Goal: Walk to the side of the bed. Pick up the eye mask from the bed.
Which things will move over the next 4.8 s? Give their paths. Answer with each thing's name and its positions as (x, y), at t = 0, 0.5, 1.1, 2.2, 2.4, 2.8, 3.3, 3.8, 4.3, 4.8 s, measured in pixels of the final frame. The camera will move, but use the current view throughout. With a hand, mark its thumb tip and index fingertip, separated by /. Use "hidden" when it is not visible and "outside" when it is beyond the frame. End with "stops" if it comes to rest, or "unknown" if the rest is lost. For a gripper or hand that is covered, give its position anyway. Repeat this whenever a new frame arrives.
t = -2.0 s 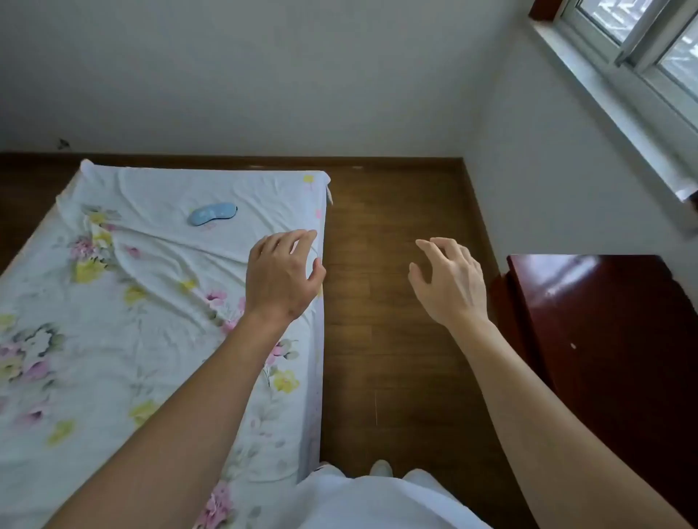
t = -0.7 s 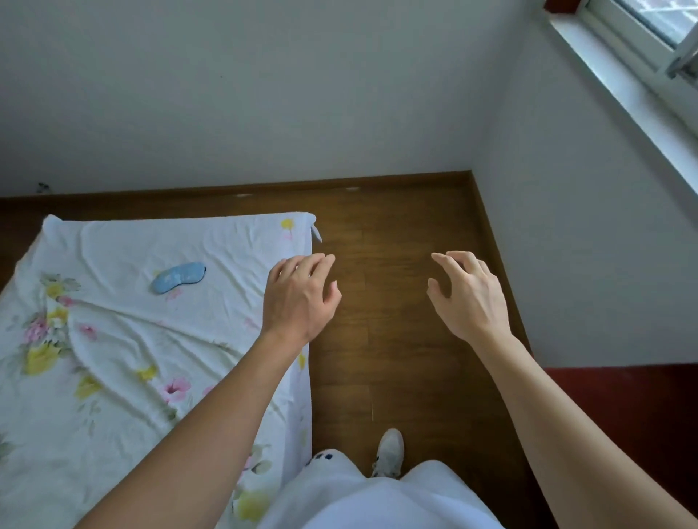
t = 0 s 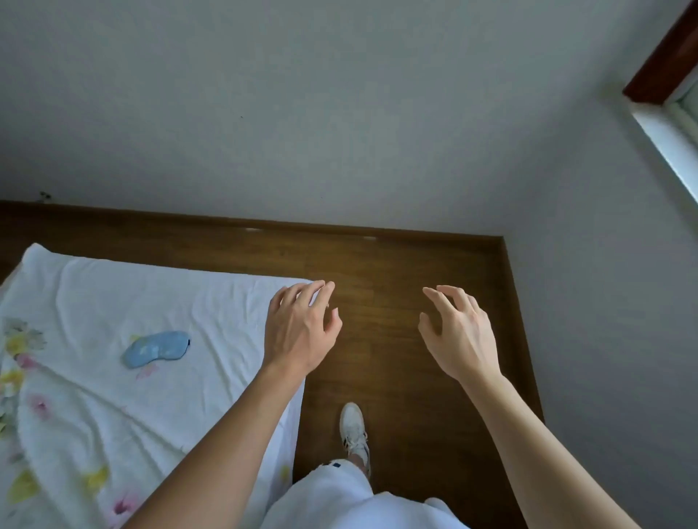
left hand: (331, 314)/(325, 292) (320, 200)/(313, 187) (326, 115)/(314, 110) (148, 156)/(135, 163) (122, 176)/(109, 186) (82, 219)/(70, 234) (63, 244)/(57, 261) (140, 296)/(136, 317) (168, 330)/(157, 350) (164, 348)/(161, 355)
right hand: (423, 317)/(429, 293) (382, 193)/(386, 177) (357, 110)/(354, 99) (153, 139)/(138, 138) (123, 160)/(108, 162) (70, 207)/(50, 217) (41, 238)/(29, 255) (105, 302)/(102, 320) (137, 338)/(140, 358) (133, 350)/(142, 355)

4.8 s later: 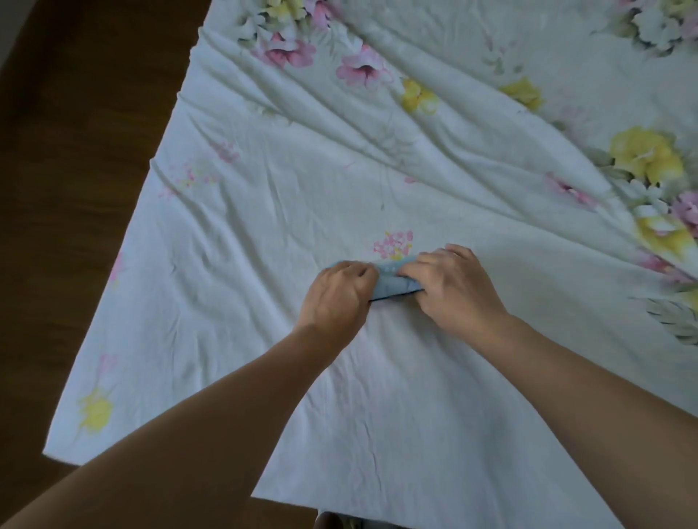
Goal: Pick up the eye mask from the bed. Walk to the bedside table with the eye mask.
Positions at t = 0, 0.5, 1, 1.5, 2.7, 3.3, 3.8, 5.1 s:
light blue eye mask: (389, 279) (622, 119) hidden hidden hidden hidden hidden hidden
left hand: (360, 293)/(368, 280) (630, 215)/(628, 181) unknown

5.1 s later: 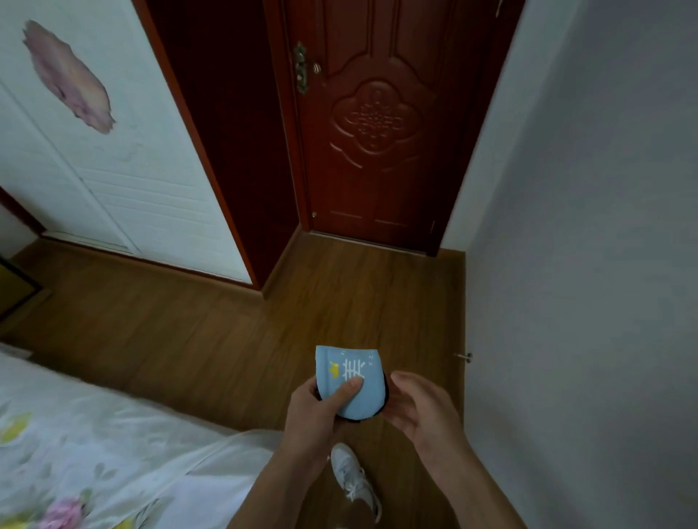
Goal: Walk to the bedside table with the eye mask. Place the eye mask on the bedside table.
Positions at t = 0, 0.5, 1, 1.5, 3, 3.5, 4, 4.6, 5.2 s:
light blue eye mask: (350, 381) (273, 256) (179, 230) (108, 180) outside outside outside outside outside
left hand: (363, 391)/(357, 380) (280, 254)/(278, 260) (186, 225)/(183, 235) (113, 172)/(113, 187) outside outside outside outside outside
right hand: (390, 379)/(382, 379) (304, 248)/(302, 248) (206, 218)/(202, 220) (131, 174)/(130, 180) outside outside outside outside outside

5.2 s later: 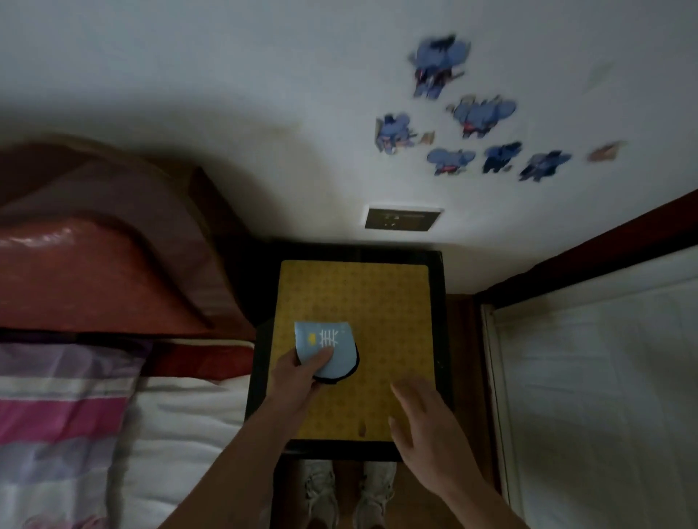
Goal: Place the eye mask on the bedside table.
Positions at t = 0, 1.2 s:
light blue eye mask: (326, 350) (348, 330)
left hand: (330, 354)/(324, 346) (362, 378)/(357, 334)
right hand: (389, 421)/(392, 384) (372, 420)/(384, 376)

